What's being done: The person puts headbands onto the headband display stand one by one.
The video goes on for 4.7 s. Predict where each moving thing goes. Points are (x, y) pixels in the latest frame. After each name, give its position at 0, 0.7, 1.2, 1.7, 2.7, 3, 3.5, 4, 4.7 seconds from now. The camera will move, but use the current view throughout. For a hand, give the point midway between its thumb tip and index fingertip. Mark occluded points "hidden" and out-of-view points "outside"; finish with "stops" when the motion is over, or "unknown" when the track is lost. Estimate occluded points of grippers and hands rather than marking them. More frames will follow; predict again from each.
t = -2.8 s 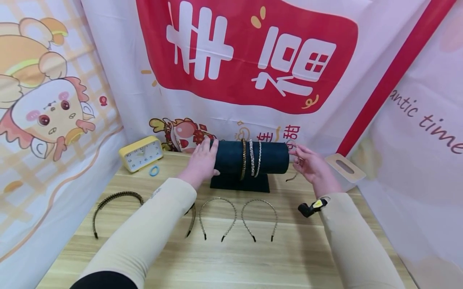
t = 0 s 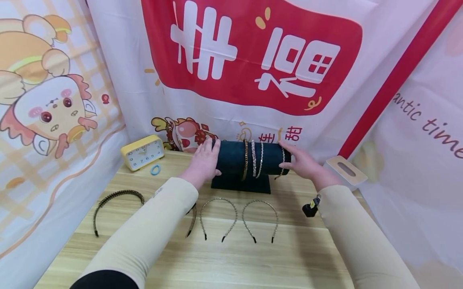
thin pale gold beaded headband: (284, 160) (269, 159) stops
thin pale gold beaded headband: (260, 201) (260, 201) (260, 201) (260, 201) (256, 201) (263, 202) (286, 193) (305, 173) (294, 157)
right hand: (274, 152) (261, 152) (260, 152) unknown

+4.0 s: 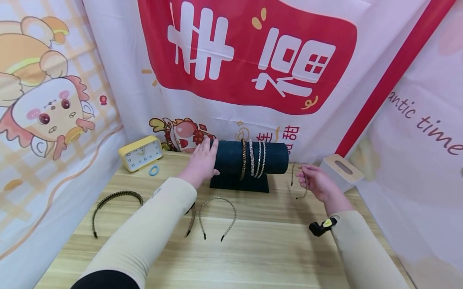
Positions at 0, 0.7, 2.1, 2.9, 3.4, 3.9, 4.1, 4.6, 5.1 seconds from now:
thin pale gold beaded headband: (302, 172) (291, 156) (277, 158) (269, 158) stops
thin pale gold beaded headband: (218, 198) (218, 198) (218, 198) (218, 198) (218, 198) (218, 198) (218, 198) (225, 202) (237, 205)
right hand: (296, 167) (286, 143) (276, 145) (265, 152) (281, 151) unknown

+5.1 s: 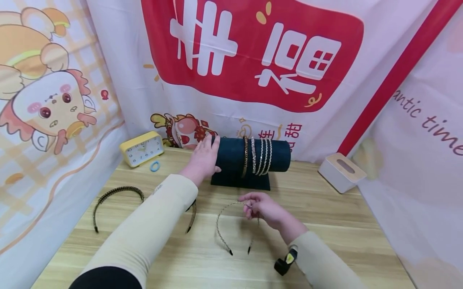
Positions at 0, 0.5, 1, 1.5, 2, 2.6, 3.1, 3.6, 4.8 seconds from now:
thin pale gold beaded headband: (238, 203) (283, 198) (307, 177) (299, 157) (291, 156) (283, 156) (279, 155) (277, 156) (275, 157)
right hand: (241, 204) (271, 196) (297, 170) (295, 147) (285, 139) (275, 143) (280, 141) (272, 148) (271, 157)

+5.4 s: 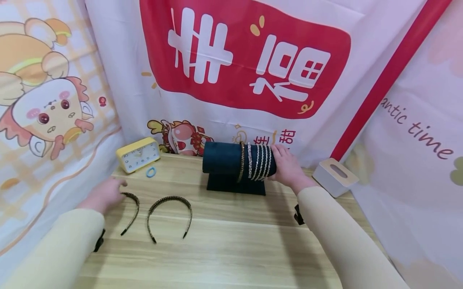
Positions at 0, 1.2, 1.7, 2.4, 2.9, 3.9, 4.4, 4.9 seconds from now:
dark bronze beaded headband: (120, 194) hidden (157, 155) (201, 152) (216, 153) (219, 157) (218, 157) (229, 160)

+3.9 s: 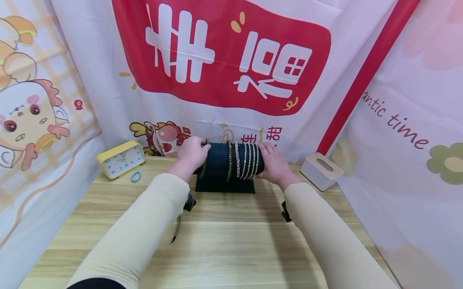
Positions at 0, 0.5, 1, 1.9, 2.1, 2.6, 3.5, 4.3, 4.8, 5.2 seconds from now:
dark bronze beaded headband: (205, 157) (205, 158) (215, 160) (222, 160) stops
dark bronze beaded headband: (179, 221) (179, 221) (179, 221) (179, 221) (179, 221) (158, 203) (151, 174) (168, 159) (180, 150) (192, 155)
left hand: (204, 143) (203, 151) (215, 152) (176, 152) (161, 180) (151, 205) (152, 176) (166, 153) (176, 142) (190, 143)

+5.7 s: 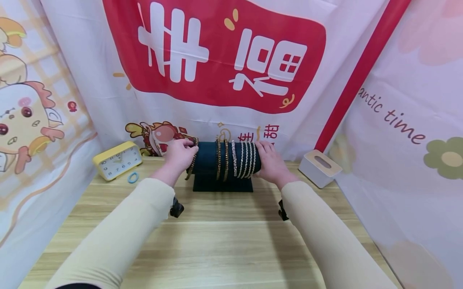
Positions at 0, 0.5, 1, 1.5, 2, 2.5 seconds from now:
dark bronze beaded headband: (194, 157) (201, 157) (210, 159) stops
left hand: (193, 144) (200, 145) (207, 144) (202, 144) (198, 148) (198, 147)

